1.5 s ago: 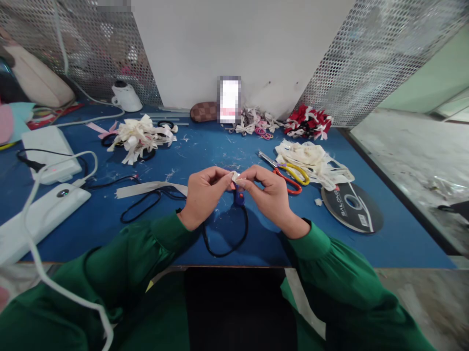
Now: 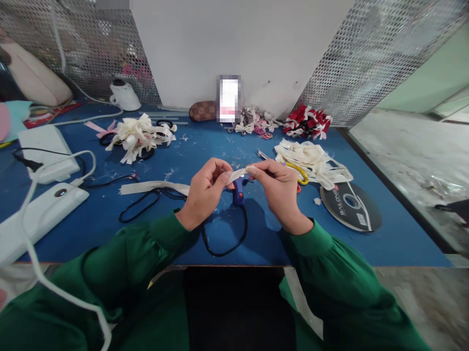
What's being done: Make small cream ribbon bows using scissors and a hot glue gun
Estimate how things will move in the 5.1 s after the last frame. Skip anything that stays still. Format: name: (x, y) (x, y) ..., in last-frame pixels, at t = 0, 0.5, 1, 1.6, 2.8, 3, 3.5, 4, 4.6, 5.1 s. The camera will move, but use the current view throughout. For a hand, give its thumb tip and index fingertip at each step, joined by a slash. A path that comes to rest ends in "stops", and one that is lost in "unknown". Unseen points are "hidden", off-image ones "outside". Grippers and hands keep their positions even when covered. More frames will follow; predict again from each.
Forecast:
left hand: (233, 173)/(231, 175) (237, 177)/(230, 178) (235, 174)/(232, 179) (237, 177)/(239, 179) (238, 177)/(232, 177) (236, 177)/(229, 180) (235, 174)/(234, 177) (237, 178)/(239, 182) (237, 180)/(243, 181) (237, 175)/(230, 176)
right hand: (249, 168)/(249, 171) (249, 169)/(249, 172) (247, 169)/(249, 170) (237, 177)/(240, 181) (252, 165)/(254, 169) (251, 166)/(253, 171) (251, 167)/(252, 171) (240, 176)/(241, 180) (240, 175)/(236, 171) (249, 168)/(250, 170)

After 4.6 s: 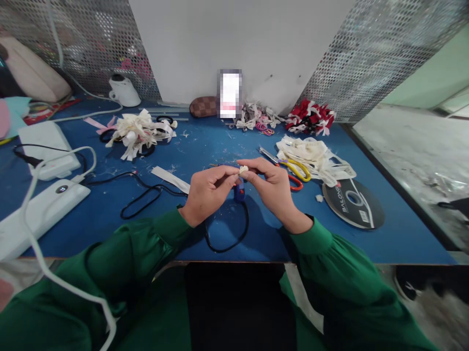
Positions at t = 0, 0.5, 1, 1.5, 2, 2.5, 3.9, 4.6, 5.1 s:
left hand: (239, 176)/(244, 177) (239, 171)/(232, 172) (240, 172)/(229, 176) (236, 173)/(235, 178) (237, 176)/(243, 176) (237, 171)/(241, 173) (239, 174)/(239, 178) (240, 177)/(244, 178) (236, 168)/(233, 171)
right hand: (242, 172)/(238, 167) (251, 164)/(251, 167) (250, 166)/(251, 168) (238, 178)/(240, 182) (242, 172)/(238, 171) (247, 168)/(248, 172) (239, 175)/(242, 180) (242, 173)/(239, 171) (254, 164)/(254, 165)

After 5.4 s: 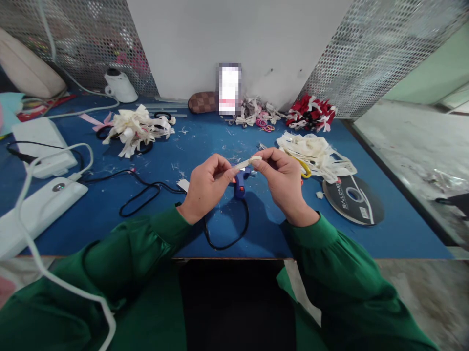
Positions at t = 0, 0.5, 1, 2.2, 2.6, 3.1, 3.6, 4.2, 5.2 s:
cream ribbon strip: (244, 164) (243, 165) (239, 173) (243, 164) (244, 163) (241, 173) (242, 169) (244, 168) (244, 165)
left hand: (239, 170)/(230, 176) (236, 170)/(232, 167) (237, 171)/(235, 178) (234, 164)/(235, 166) (239, 169)/(230, 174) (236, 167)/(234, 175) (238, 173)/(244, 173) (238, 169)/(241, 174) (237, 170)/(228, 174)
right hand: (252, 160)/(253, 161) (251, 162)/(252, 163) (238, 175)/(240, 179) (250, 161)/(253, 162) (251, 161)/(254, 162) (240, 172)/(243, 174) (241, 170)/(242, 169) (245, 167)/(247, 169) (251, 162)/(254, 164)

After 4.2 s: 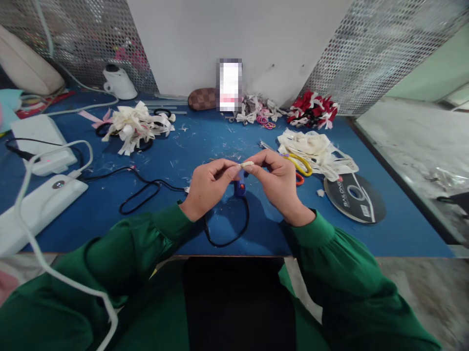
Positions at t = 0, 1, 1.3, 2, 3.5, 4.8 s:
left hand: (238, 166)/(241, 172) (237, 167)/(229, 171) (240, 168)/(241, 165) (242, 169)/(240, 174) (245, 173)/(235, 164) (238, 169)/(242, 175)

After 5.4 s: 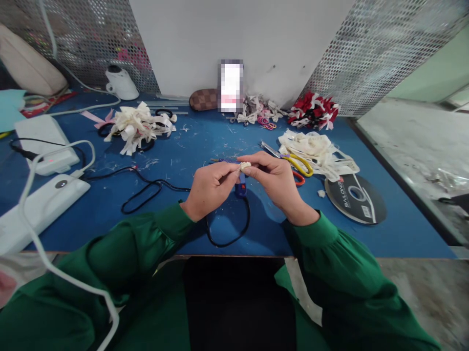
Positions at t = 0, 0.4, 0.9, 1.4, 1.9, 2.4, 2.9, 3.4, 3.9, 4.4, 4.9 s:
cream ribbon strip: (244, 167) (244, 164) (240, 165) (246, 162) (249, 158) (244, 135) (241, 150) (237, 154) (238, 156) (236, 159) (237, 152)
left hand: (240, 172)/(246, 173) (237, 164)/(240, 167) (242, 172)/(233, 168) (240, 169)/(242, 171) (242, 166)/(243, 167) (236, 144)/(238, 150) (237, 156)/(239, 158) (234, 156)/(239, 159) (232, 159)/(238, 167) (233, 161)/(239, 168) (228, 153)/(227, 155)
right hand: (243, 168)/(238, 162) (248, 163)/(249, 165) (250, 160)/(252, 161) (250, 159)/(251, 162) (252, 157)/(253, 160) (248, 133)/(249, 137) (246, 147)/(246, 150) (238, 156)/(238, 154) (237, 158)/(233, 148) (236, 157)/(238, 163) (245, 150)/(247, 153)

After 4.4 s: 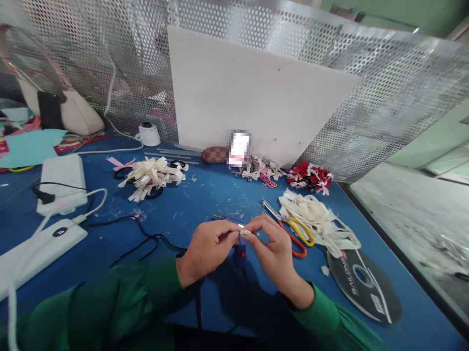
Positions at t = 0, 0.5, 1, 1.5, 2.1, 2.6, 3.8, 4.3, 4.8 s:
left hand: (240, 231)/(245, 238) (236, 222)/(235, 223) (243, 226)/(235, 232) (241, 225)/(241, 222) (241, 229)/(243, 230) (239, 231)/(246, 230) (244, 230)/(237, 230) (241, 226)/(236, 226) (239, 225)/(242, 229)
right hand: (244, 229)/(245, 235) (252, 222)/(254, 224) (253, 222)/(254, 225) (253, 222)/(254, 226) (244, 230)/(246, 233) (244, 229)/(243, 219) (252, 222)/(254, 224) (253, 221)/(255, 223) (248, 227)/(250, 229)

